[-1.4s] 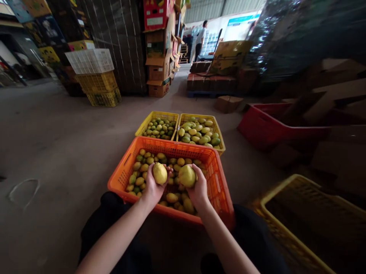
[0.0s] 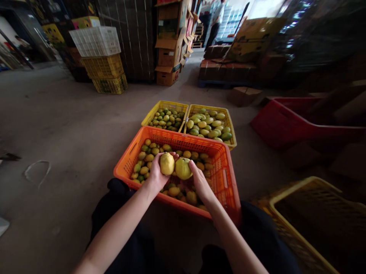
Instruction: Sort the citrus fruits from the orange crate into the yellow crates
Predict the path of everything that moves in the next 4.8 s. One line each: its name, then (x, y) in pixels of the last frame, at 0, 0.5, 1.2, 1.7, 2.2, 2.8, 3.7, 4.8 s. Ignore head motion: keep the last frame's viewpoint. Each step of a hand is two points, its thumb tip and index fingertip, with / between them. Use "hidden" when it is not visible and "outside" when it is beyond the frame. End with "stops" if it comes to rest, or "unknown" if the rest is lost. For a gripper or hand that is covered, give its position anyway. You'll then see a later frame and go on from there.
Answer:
large yellow-green lemon: (184, 168) (189, 167) (187, 163) (189, 162) (185, 168) (194, 165) stops
right hand: (189, 160)/(177, 166) (196, 157)/(179, 169) (194, 161)/(181, 169) (195, 160)/(189, 160) (183, 169)/(183, 161) (205, 163)/(192, 154) (203, 162)/(193, 154) (207, 168)/(195, 151)

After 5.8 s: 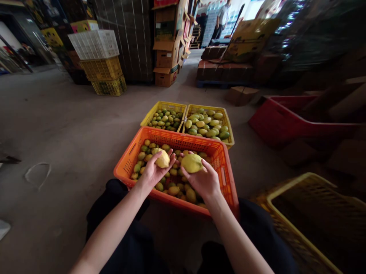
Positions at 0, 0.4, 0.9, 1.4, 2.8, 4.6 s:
yellow lemon: (162, 158) (165, 154) (164, 156) (172, 159) (177, 155) (162, 160)
large yellow-green lemon: (192, 163) (192, 160) (195, 163) (200, 166) (205, 165) hidden
left hand: (162, 152)/(164, 148) (159, 152)/(167, 145) (165, 152)/(167, 149) (171, 154)/(172, 152) (173, 149)/(175, 140) (159, 151)/(166, 155)
right hand: (200, 160)/(192, 152) (203, 162)/(193, 151) (200, 159)/(195, 156) (202, 161)/(198, 156) (209, 158)/(206, 156) unknown

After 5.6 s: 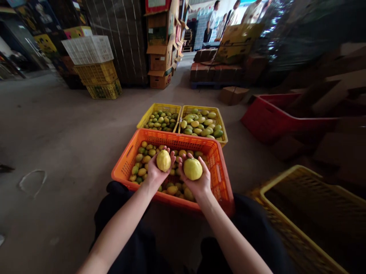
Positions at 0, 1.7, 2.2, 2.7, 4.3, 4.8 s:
large yellow-green lemon: (193, 169) (223, 161) (189, 176) hidden hidden hidden
left hand: (160, 153)/(165, 146) (160, 157)/(161, 158) (148, 188)/(151, 179) (143, 192)/(147, 184) unknown
right hand: (196, 158)/(190, 154) (227, 155)/(223, 149) (190, 165)/(193, 169) (197, 144)/(200, 145) (230, 157)/(229, 158) (231, 159)/(230, 160)

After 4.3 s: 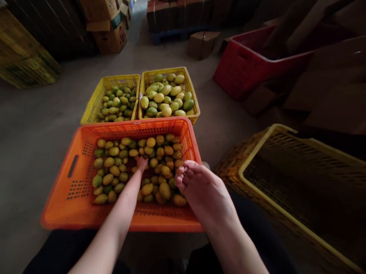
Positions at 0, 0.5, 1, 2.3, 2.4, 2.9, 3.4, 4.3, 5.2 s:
large elongated yellow lemon: hidden hidden (132, 171) (230, 172) (232, 173) (161, 197) (106, 203) (108, 211) (126, 204)
small yellow-green lemon: hidden hidden hidden hidden hidden (99, 156) (77, 206) (77, 211) (92, 198)
right hand: (191, 164)/(190, 164) (194, 166)/(192, 167) (167, 169)/(164, 166) (243, 162)/(223, 160) (246, 162)/(223, 160) (168, 172)/(153, 173) (91, 225)/(108, 184) (91, 221)/(108, 184) (121, 181)/(116, 190)

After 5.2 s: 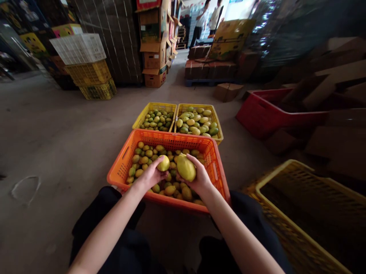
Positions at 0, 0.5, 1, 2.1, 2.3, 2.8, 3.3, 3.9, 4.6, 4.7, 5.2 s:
large elongated yellow lemon: (186, 167) (187, 168) (185, 169) (181, 163) (182, 159) (182, 158) (182, 157) (183, 158) (184, 161) (186, 163) (188, 163)
small yellow-green lemon: (163, 163) (160, 164) (160, 164) (161, 160) (160, 156) (163, 157) (164, 153) (155, 155) (158, 159) (161, 159) (164, 161)
left hand: (165, 157)/(167, 160) (160, 154)/(162, 156) (159, 156)/(164, 158) (159, 156)/(161, 155) (164, 158)/(159, 149) (169, 163)/(161, 151) (159, 152)/(160, 149) (152, 147)/(159, 150) (158, 151)/(164, 153) (161, 152)/(163, 155) (161, 156)/(167, 155)
right hand: (185, 155)/(181, 159) (186, 159)/(183, 159) (185, 159)/(181, 160) (181, 157)/(179, 158) (178, 162)/(183, 153) (175, 165)/(183, 151) (183, 157)/(183, 153) (187, 152)/(181, 153) (187, 152)/(181, 154) (187, 153)/(182, 154) (191, 153)/(183, 155)

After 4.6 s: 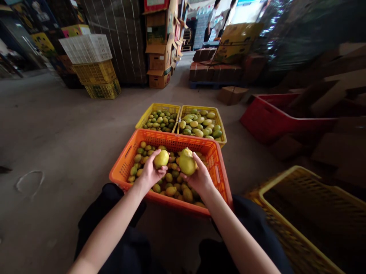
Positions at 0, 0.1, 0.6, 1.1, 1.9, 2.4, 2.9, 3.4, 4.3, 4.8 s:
large elongated yellow lemon: (187, 162) (189, 164) (191, 164) (188, 162) (192, 156) (191, 159) (192, 159) (189, 156) (185, 161) (185, 159)
small yellow-green lemon: (161, 159) (164, 159) (167, 161) (170, 159) (169, 154) (168, 154) (175, 158) (172, 152) (168, 159) (170, 156)
left hand: (162, 151)/(167, 153) (164, 152)/(166, 155) (164, 156)/(170, 156) (165, 154)/(176, 159) (175, 161)/(167, 148) (174, 162)/(165, 149) (180, 167)/(174, 151) (166, 152)/(167, 150) (177, 164)/(173, 153) (169, 155)/(169, 154)
right hand: (190, 153)/(184, 154) (190, 154)/(185, 155) (194, 154)/(186, 156) (192, 155)/(185, 157) (184, 162)/(193, 150) (183, 166)/(193, 151) (184, 168)/(193, 152) (192, 160)/(189, 151) (183, 160)/(181, 154) (191, 154)/(187, 151)

